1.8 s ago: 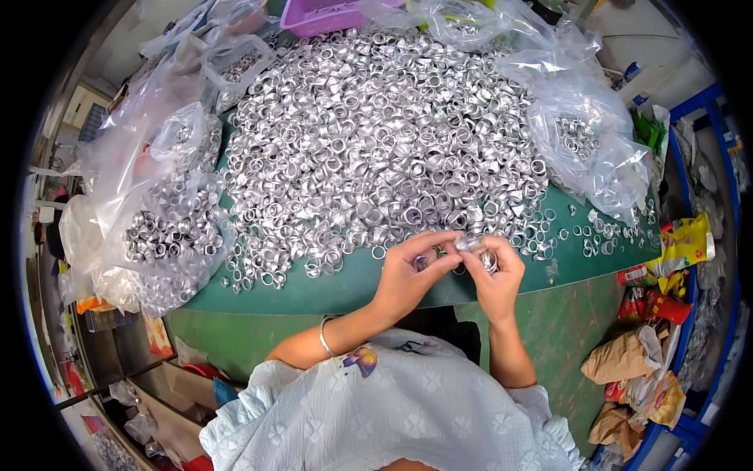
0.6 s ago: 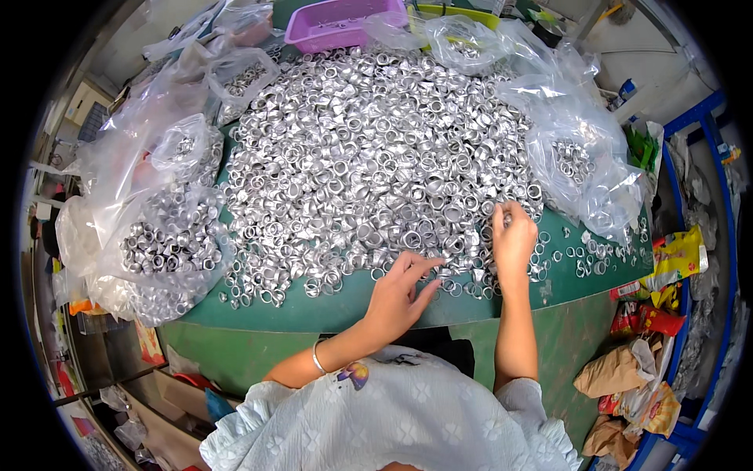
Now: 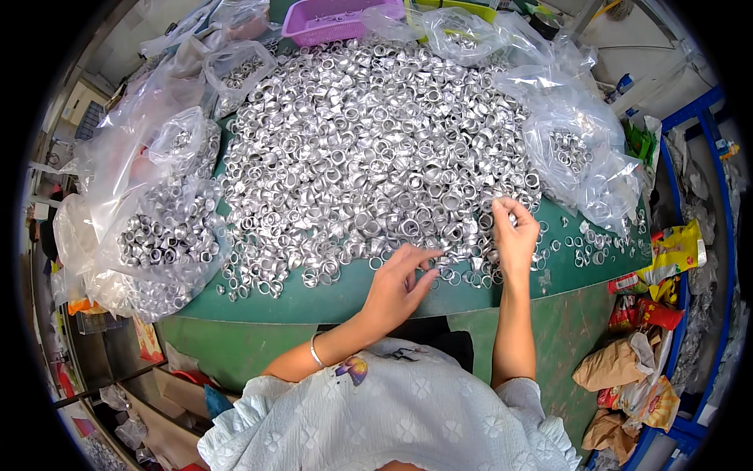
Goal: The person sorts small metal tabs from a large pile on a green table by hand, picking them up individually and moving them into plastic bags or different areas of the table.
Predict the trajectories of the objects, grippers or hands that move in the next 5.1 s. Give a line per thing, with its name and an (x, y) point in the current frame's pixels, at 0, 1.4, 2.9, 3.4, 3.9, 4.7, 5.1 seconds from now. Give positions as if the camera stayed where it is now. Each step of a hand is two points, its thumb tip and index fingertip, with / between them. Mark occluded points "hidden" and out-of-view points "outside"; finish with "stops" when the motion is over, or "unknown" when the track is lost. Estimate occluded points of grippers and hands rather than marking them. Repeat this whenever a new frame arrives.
handful of silver metal rings: hidden (417, 286) (400, 272) (399, 270) (402, 273) (407, 278) (414, 275)
handful of silver metal rings: (513, 219) (459, 290) (553, 158) (521, 178) (488, 199) (496, 246) (466, 282)
left hand: (434, 275)/(442, 253) (443, 286)/(454, 263) (423, 269)/(429, 254) (419, 263)/(427, 250) (435, 274)/(444, 262) (430, 272)/(439, 254) (447, 274)/(451, 247)
right hand: (495, 205)/(493, 205) (459, 260)/(444, 267) (537, 150)/(540, 146) (546, 116)/(545, 118) (476, 191)/(486, 198) (485, 215)/(480, 221) (457, 254)/(447, 257)

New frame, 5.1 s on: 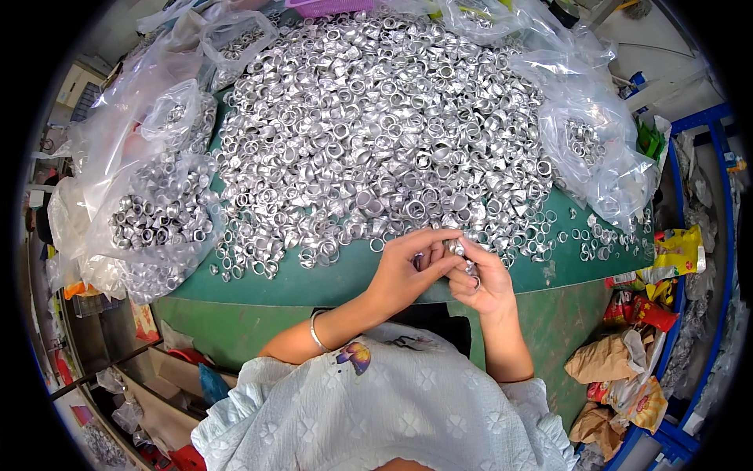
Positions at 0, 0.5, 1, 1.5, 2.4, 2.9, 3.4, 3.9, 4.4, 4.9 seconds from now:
handful of silver metal rings: (418, 260) (415, 262) (413, 263) (410, 264) (400, 255) (396, 250) (403, 248) (405, 263) (412, 262) (395, 255)
handful of silver metal rings: (471, 270) (470, 270) (480, 188) (465, 274) (471, 203) (478, 239) (472, 265) (460, 275) (461, 267) (460, 194)
left hand: (453, 260)/(458, 233) (447, 267)/(455, 237) (433, 257)/(441, 236) (444, 267)/(452, 235) (416, 249)/(431, 245) (427, 245)/(432, 222) (434, 240)/(441, 214) (436, 260)/(449, 228) (437, 262)/(446, 242) (416, 249)/(427, 243)
right hand: (463, 239)/(452, 242) (470, 241)/(455, 249) (466, 179)/(469, 171) (452, 246)/(439, 245) (452, 192)/(457, 190) (470, 205)/(463, 207) (466, 233)/(458, 233) (464, 246)/(451, 252) (439, 258)/(436, 251) (446, 187)/(451, 180)

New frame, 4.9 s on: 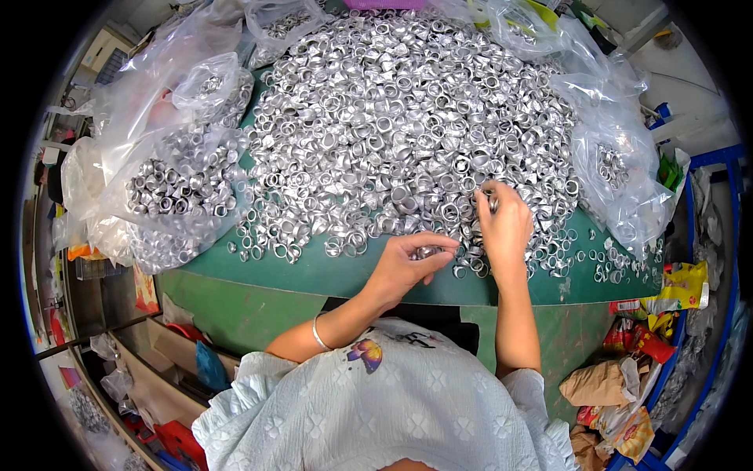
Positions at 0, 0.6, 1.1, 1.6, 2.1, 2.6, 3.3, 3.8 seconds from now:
handful of silver metal rings: (424, 253) (425, 251) (420, 260) (425, 270) (426, 258) (415, 245) (429, 268) (421, 257)
handful of silver metal rings: (492, 201) (491, 258) (492, 271) (476, 267) (480, 247) (504, 207) (473, 275) (481, 263)
left hand: (445, 250)/(456, 245) (459, 259)/(462, 228) (456, 267)/(455, 248) (448, 261)/(457, 244) (450, 255)/(464, 229) (444, 245)/(449, 229) (457, 269)/(470, 240) (454, 263)/(461, 237)
right hand: (479, 193)/(485, 187) (465, 246)/(468, 237) (467, 257)/(474, 250) (476, 242)/(462, 241) (486, 229)/(471, 217) (486, 197)/(487, 196) (471, 247)/(453, 251) (489, 237)/(479, 239)

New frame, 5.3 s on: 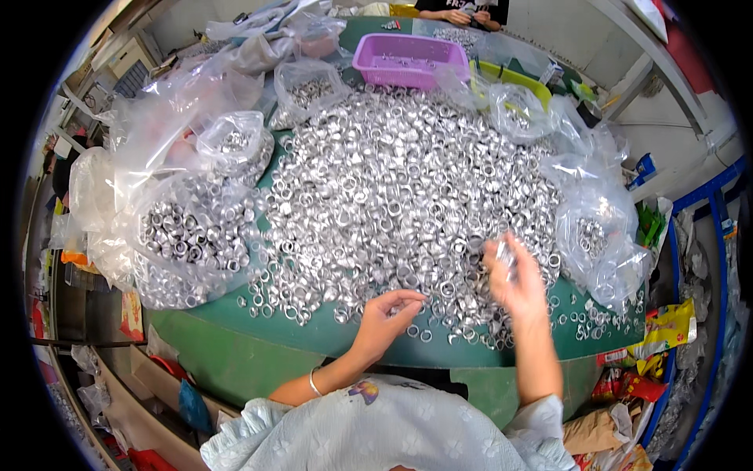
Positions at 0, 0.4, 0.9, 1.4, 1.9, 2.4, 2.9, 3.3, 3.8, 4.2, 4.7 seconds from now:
handful of silver metal rings: (394, 311) (361, 293) (378, 311) (385, 325) (393, 340) (401, 355) (404, 364) (402, 354) (410, 356) (413, 357) (424, 361)
small bunch of silver metal rings: hidden hidden hidden hidden hidden hidden hidden hidden (478, 357) (509, 358) (493, 362)
left hand: (419, 307)/(423, 298) (385, 282)/(387, 272) (400, 303)/(407, 294) (413, 333)/(418, 320) (410, 336)/(414, 321) (426, 363)/(436, 337) (423, 360)/(431, 337) (422, 355)/(429, 344) (433, 358)/(441, 344) (436, 358)/(444, 347) (445, 361)/(453, 352)
right hand: (512, 232)/(503, 238) (473, 63)/(474, 74) (483, 251)/(485, 244) (459, 325)/(464, 319) (456, 312)/(460, 311) (436, 346)/(431, 342) (438, 343)/(423, 340) (473, 345)/(482, 335) (485, 356)/(478, 353) (520, 349)/(514, 357) (491, 352)/(499, 344)

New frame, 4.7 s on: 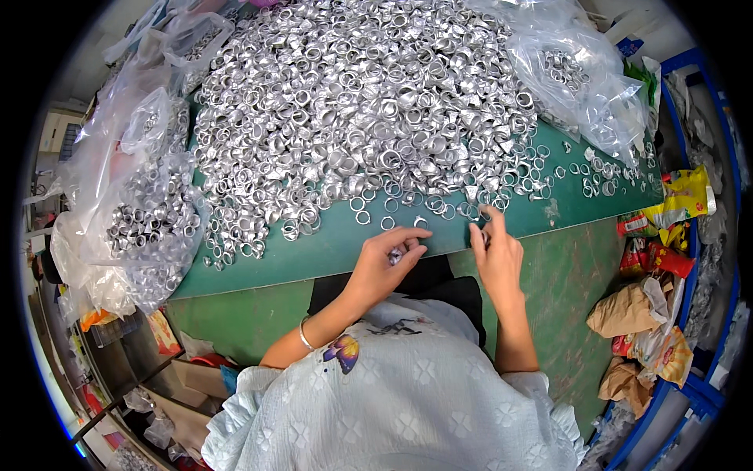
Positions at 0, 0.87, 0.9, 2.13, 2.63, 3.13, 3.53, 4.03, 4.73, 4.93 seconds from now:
small bunch of silver metal rings: (486, 238) (473, 231) (473, 228) (509, 229) (505, 239) (527, 237) (534, 251) (536, 236) (521, 233) (507, 227)
right hand: (481, 227)/(486, 215) (466, 218)/(471, 210) (465, 217)/(471, 210) (491, 212)/(501, 213) (514, 228)/(506, 220) (529, 224)/(524, 211) (514, 234)/(515, 228) (539, 217)/(531, 214) (492, 221)/(503, 206) (490, 217)/(499, 203)

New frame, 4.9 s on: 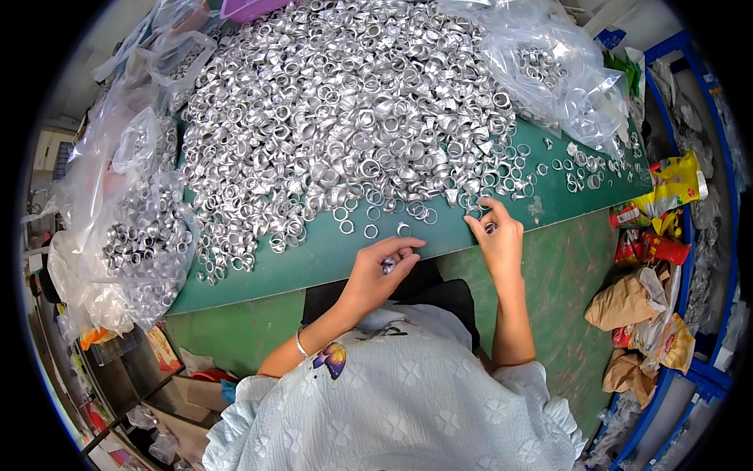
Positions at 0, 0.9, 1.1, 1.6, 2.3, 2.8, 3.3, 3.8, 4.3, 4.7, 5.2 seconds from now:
handful of silver metal rings: (388, 265) (385, 265) (382, 266) (381, 265) (384, 267) (387, 266) (389, 263) (403, 257) (389, 247) hidden hidden
small bunch of silver metal rings: (491, 227) (521, 225) (520, 222) (514, 225) (508, 221) (511, 218) (480, 249) (460, 267) (468, 246) (486, 231) (508, 234)
silver metal ring: hidden hidden hidden hidden hidden (487, 195) (465, 219) (440, 244) (427, 232) hidden hidden
left hand: (413, 260)/(420, 245) (410, 261)/(415, 246) (408, 260)/(414, 246) (406, 261)/(412, 247) (408, 263)/(414, 249) (413, 263)/(418, 248) (416, 259)/(421, 235) (435, 257)/(443, 235) (417, 238)/(423, 223) (291, 40)/(299, 45) (364, 113)/(376, 104)
right hand: (473, 219)/(481, 205) (536, 204)/(527, 207) (530, 188)/(523, 194) (515, 193)/(505, 190) (518, 194)/(498, 199) (492, 201)/(490, 198) (474, 217)/(465, 226) (448, 240)/(439, 241) (476, 218)/(455, 228) (498, 200)/(483, 214) (511, 207)/(497, 207)

